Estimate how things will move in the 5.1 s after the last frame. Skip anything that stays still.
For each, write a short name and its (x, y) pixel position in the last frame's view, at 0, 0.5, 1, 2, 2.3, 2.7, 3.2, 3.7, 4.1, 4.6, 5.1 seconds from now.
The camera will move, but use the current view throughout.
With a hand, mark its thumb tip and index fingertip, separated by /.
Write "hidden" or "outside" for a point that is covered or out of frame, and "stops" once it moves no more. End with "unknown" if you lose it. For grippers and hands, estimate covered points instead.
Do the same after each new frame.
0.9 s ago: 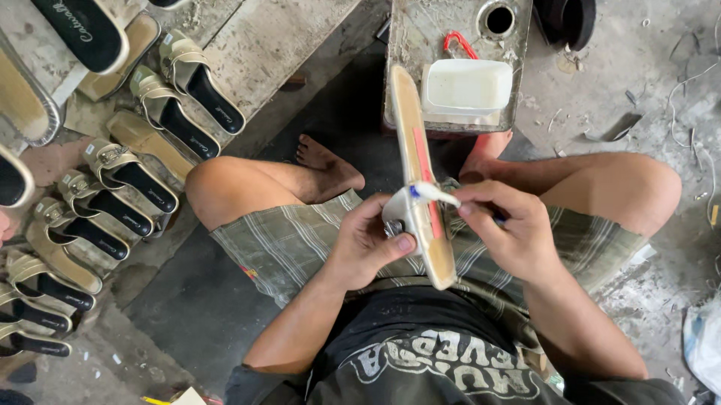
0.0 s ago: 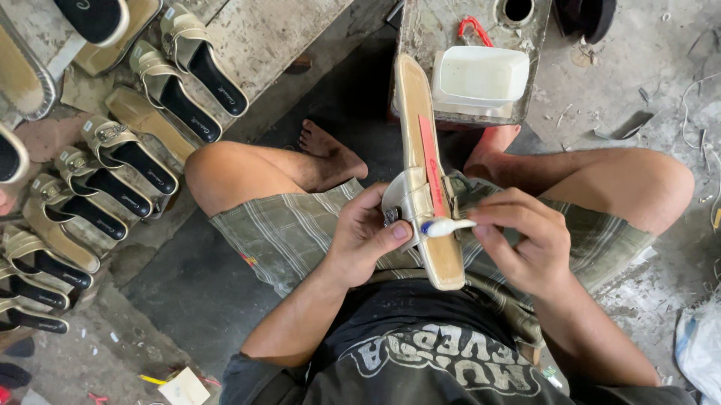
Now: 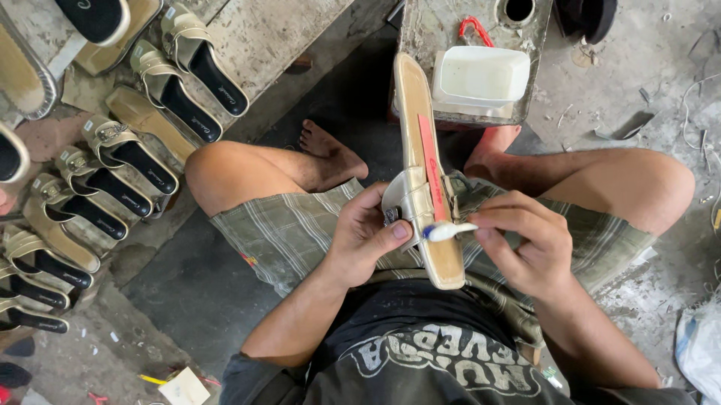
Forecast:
gold-strapped sandal with red strip on tan sole: (426, 173) (440, 198) (433, 218) outside outside outside outside outside outside outside hidden
blue and white toothbrush: (471, 227) (485, 142) (518, 96) (681, 53) (677, 44) (676, 15) (647, 17) (610, 61) (516, 155) (425, 190) (456, 172)
gold-strapped sandal with red strip on tan sole: (205, 62) (205, 62) (205, 62) (205, 62) (205, 62) (205, 62) (204, 72) (203, 83) (202, 92) (339, 154) (350, 181)
left hand: (408, 229)/(413, 199) (419, 267)/(437, 223) (441, 212)/(448, 194) outside outside outside outside (254, 72)/(227, 68) (220, 108)/(222, 109) (350, 232)/(342, 195) (293, 150)/(326, 132)
right hand: (479, 222)/(477, 215) (494, 163)/(488, 155) (501, 151)/(478, 139) (637, 64)/(629, 77) (622, 60)/(632, 70) (618, 36)/(632, 45) (585, 40)/(610, 46) (554, 72)/(571, 81) (473, 165)/(488, 172) (384, 215)/(404, 211) (467, 138)/(476, 125)

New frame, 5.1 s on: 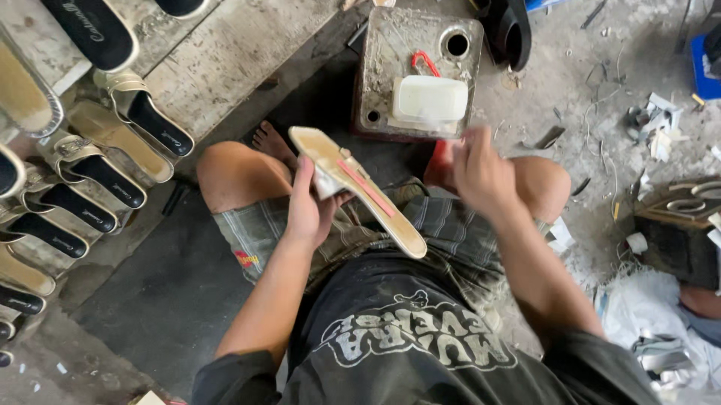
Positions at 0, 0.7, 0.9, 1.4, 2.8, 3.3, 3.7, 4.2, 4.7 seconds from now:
blue and white toothbrush: (450, 179) (480, 160) (439, 200) (433, 218) (441, 229) (446, 218) (450, 220) (461, 115) (465, 127)
gold-strapped sandal with red strip on tan sole: (358, 189) (364, 168) (381, 167) (390, 171) (411, 213) (425, 236) (432, 249) (397, 227) (373, 224)
left hand: (307, 162)/(332, 146) (384, 214)/(341, 169) (394, 219)/(368, 186) (405, 225)/(380, 197) (417, 265)/(388, 177) (415, 267)/(397, 184) (410, 262)/(405, 181) (357, 182)/(392, 178) (330, 184)/(367, 171)
right hand: (455, 151)/(460, 141) (482, 168)/(479, 157) (445, 203)/(442, 189) (436, 221)/(433, 212) (443, 228)/(444, 222) (449, 217)/(450, 212) (454, 214)/(454, 210) (472, 132)/(470, 122) (468, 132)/(468, 126)

